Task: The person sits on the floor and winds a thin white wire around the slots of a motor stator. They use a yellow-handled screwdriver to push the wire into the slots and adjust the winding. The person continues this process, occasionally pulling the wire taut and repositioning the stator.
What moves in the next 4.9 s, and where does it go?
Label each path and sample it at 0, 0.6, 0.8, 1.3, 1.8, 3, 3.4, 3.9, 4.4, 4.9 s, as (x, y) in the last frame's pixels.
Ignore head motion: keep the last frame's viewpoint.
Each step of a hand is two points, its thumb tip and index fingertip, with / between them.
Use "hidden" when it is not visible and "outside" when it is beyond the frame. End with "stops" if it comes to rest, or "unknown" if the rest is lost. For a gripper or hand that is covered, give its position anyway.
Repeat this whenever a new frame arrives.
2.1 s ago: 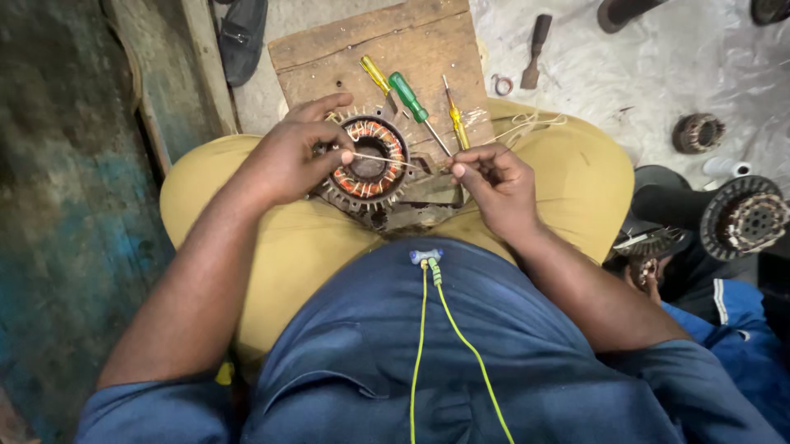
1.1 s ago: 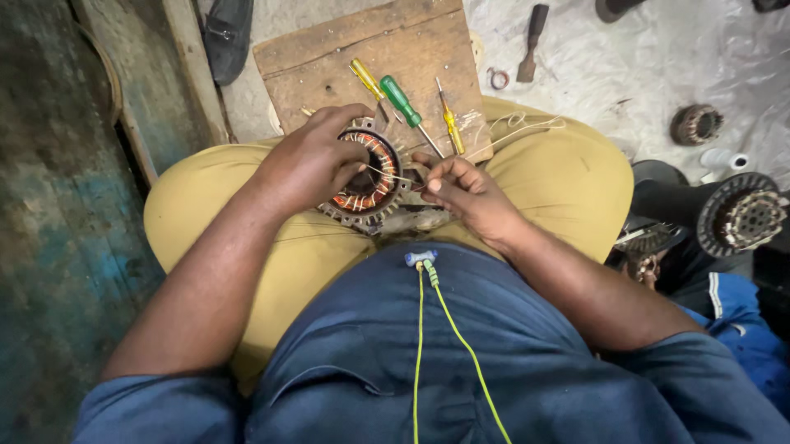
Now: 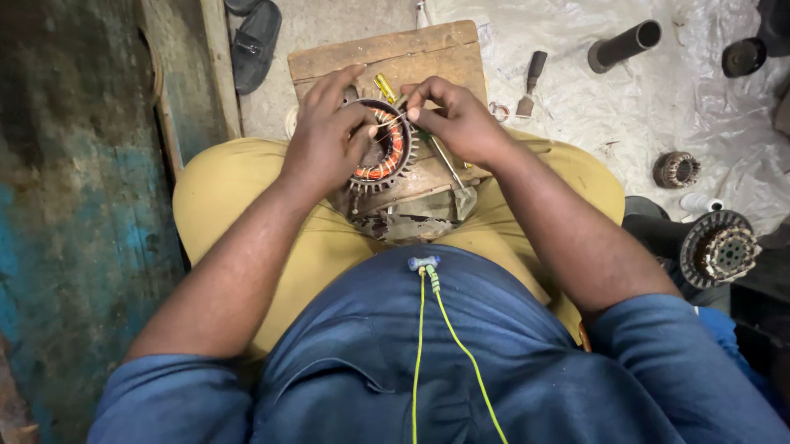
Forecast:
motor stator with copper windings: (375, 146) (377, 144) (374, 146) (369, 152) (380, 187) (381, 185) (378, 191) (375, 197) stops
thin white wire: (390, 121) (373, 111) (370, 112) (364, 113) (391, 143) (394, 155) stops
left hand: (368, 133)/(363, 125) (379, 84)/(371, 81) (376, 83)/(373, 86) (365, 87)/(365, 89) (374, 140)/(366, 137) (374, 155)/(367, 155) (376, 159)/(367, 154) (378, 160)/(370, 157) (377, 157)/(371, 154) (378, 151)/(372, 146)
right hand: (412, 113)/(411, 108) (466, 160)/(469, 152) (464, 155)/(470, 149) (473, 152)/(479, 146) (472, 187)/(471, 184) (455, 191)/(445, 187) (457, 187)/(451, 186) (439, 196)/(445, 201) (417, 201)/(420, 205) (421, 211)/(413, 204)

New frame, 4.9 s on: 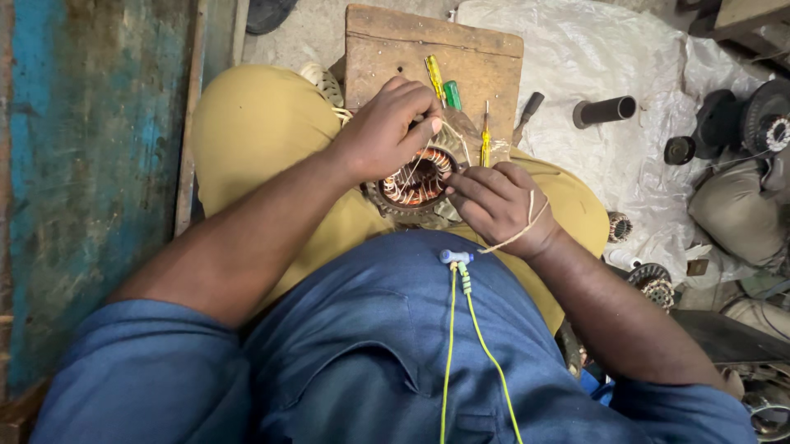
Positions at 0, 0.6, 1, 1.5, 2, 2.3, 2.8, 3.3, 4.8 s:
motor stator with copper windings: (417, 175) (411, 173) (411, 170) (414, 166) (418, 145) (417, 139) (411, 131) (418, 130) (418, 121)
thin white wire: (458, 136) (448, 129) (448, 126) (450, 118) (446, 92) (446, 86) (438, 76) (431, 67) (442, 81)
left hand: (436, 124)/(430, 116) (436, 120)/(428, 114) (436, 119)/(428, 114) (435, 108)/(429, 100) (434, 77)/(428, 76) (431, 68)/(423, 66) (419, 63)/(410, 62) (416, 61)/(409, 62) (431, 74)/(427, 77)
right hand: (460, 203)/(456, 194) (453, 203)/(448, 194) (450, 205)/(441, 192) (441, 180)/(436, 169) (435, 149)/(437, 140) (439, 144)/(441, 132) (433, 136)/(435, 126) (432, 141)/(431, 131) (423, 138)/(428, 131)

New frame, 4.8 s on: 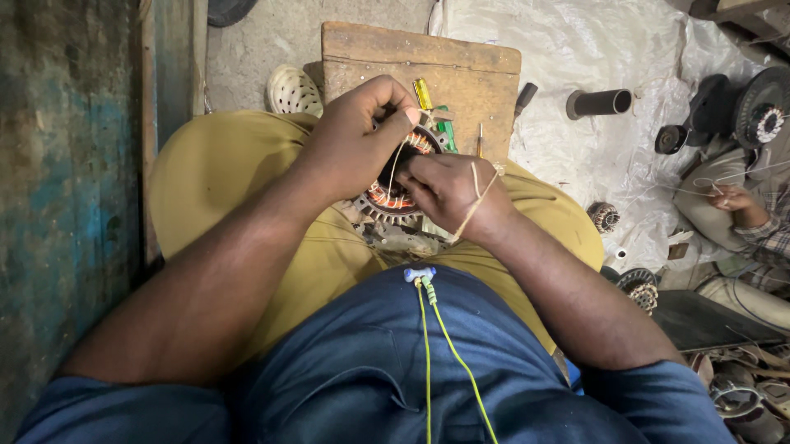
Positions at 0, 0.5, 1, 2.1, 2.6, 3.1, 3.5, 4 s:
thin white wire: (426, 121) (433, 121) (434, 132) (433, 152) (424, 151) (421, 127) (423, 118) (422, 115)
left hand: (412, 117)/(408, 117) (411, 118)/(406, 122) (410, 110)/(402, 110) (406, 113)/(399, 109) (391, 141)/(399, 122) (416, 162)/(412, 140) (414, 141)/(403, 124) (415, 148)/(403, 130)
right hand: (406, 184)/(412, 177) (400, 176)/(397, 165) (406, 187)/(402, 181) (404, 178)/(403, 175) (405, 187)/(408, 177) (401, 184)/(408, 170) stops

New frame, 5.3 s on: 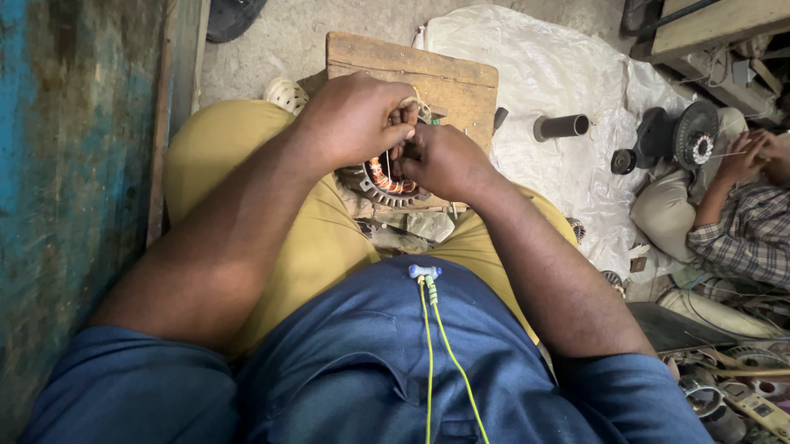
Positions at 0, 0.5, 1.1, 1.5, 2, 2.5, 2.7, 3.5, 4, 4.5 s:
small yellow-handled screwdriver: hidden hidden hidden hidden (467, 155) (470, 164) (471, 186) (524, 168) (527, 181) (448, 200)
thin white wire: (420, 106) (415, 110) (416, 115) (410, 119) (425, 126) (424, 130) (425, 126) (429, 110) stops
left hand: (407, 135)/(401, 119) (403, 144)/(396, 130) (394, 153)/(391, 141) (395, 149)/(390, 136) (401, 154)/(401, 147) (396, 153)/(399, 135) (401, 153)/(399, 140) (407, 136)/(403, 125) (403, 139)/(401, 131) (403, 136)/(401, 124)
right hand: (405, 170)/(410, 156) (402, 171)/(409, 160) (404, 174)/(417, 168) (454, 161)/(450, 154) (462, 175)/(476, 166) (464, 185)/(481, 172) (478, 204)/(485, 190) (536, 178)/(542, 170) (541, 196)/(537, 181) (476, 211)/(464, 194)

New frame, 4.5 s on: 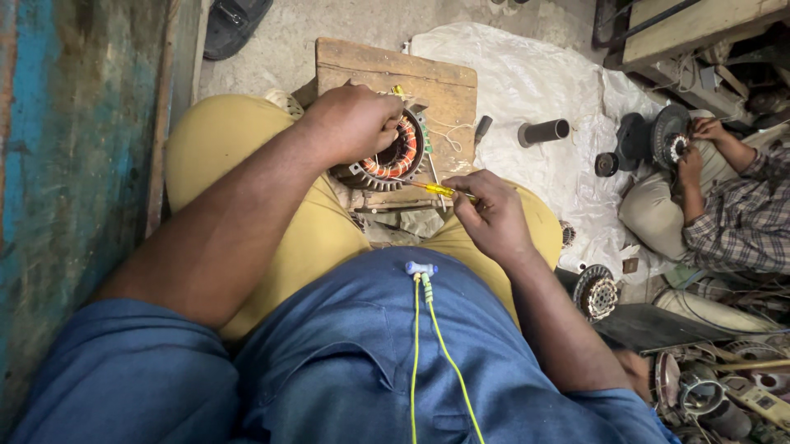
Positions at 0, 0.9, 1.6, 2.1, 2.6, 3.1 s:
small yellow-handled screwdriver: (432, 187) (423, 189) (431, 194) (440, 202) (465, 182) (423, 172)
thin white wire: (407, 109) (407, 110) (377, 113) (381, 110) (385, 108) (388, 105)
left hand: (389, 132)/(388, 123) (385, 139)/(385, 128) (382, 176)/(383, 165) (389, 172)/(390, 163) (392, 158)/(384, 149) (396, 158)/(389, 152)
right hand: (459, 198)/(448, 183) (449, 189)/(437, 182) (442, 187)/(429, 179) (446, 194)/(435, 187) (470, 186)/(465, 178) (440, 172)/(443, 161)

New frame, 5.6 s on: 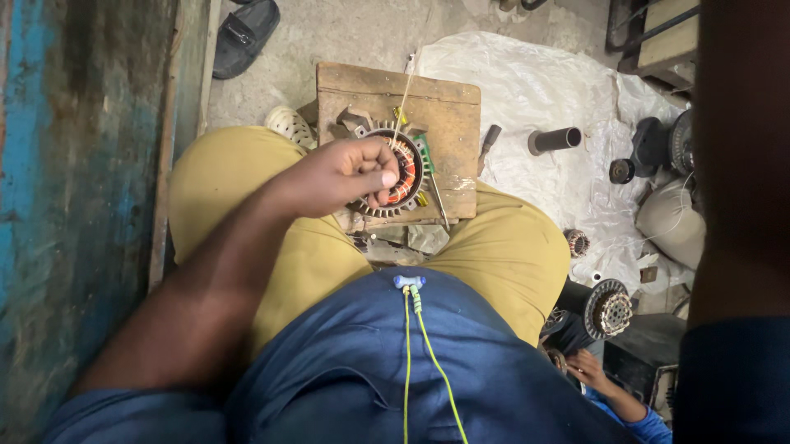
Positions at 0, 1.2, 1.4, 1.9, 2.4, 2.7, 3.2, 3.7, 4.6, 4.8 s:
motor stator with copper windings: (385, 170) (393, 221) (393, 221) (393, 221) (393, 221) (393, 221) (393, 221) (393, 221) (397, 184) (394, 182)
thin white wire: (404, 105) (415, 220) (417, 248) (545, 288) (566, 289) (495, 273) (440, 286) (495, 289) (505, 291) (511, 281)
left hand: (394, 179)/(390, 184) (436, 199)/(439, 194) (436, 202)/(450, 186) (403, 243)/(397, 236) (403, 250)/(400, 240) (418, 280)/(419, 272) (415, 283)/(413, 270) (386, 206)/(386, 195) (388, 193)/(385, 183) (391, 182)/(384, 177)
right hand: (467, 30)/outside (428, 263)/(403, 245) (460, 278)/(432, 279) (755, 372)/(710, 376) (775, 325)/(784, 311) (597, 257)/(627, 231) (462, 303)/(455, 299) (600, 388)/(579, 372) (620, 416)/(597, 386) (622, 399)/(598, 366)

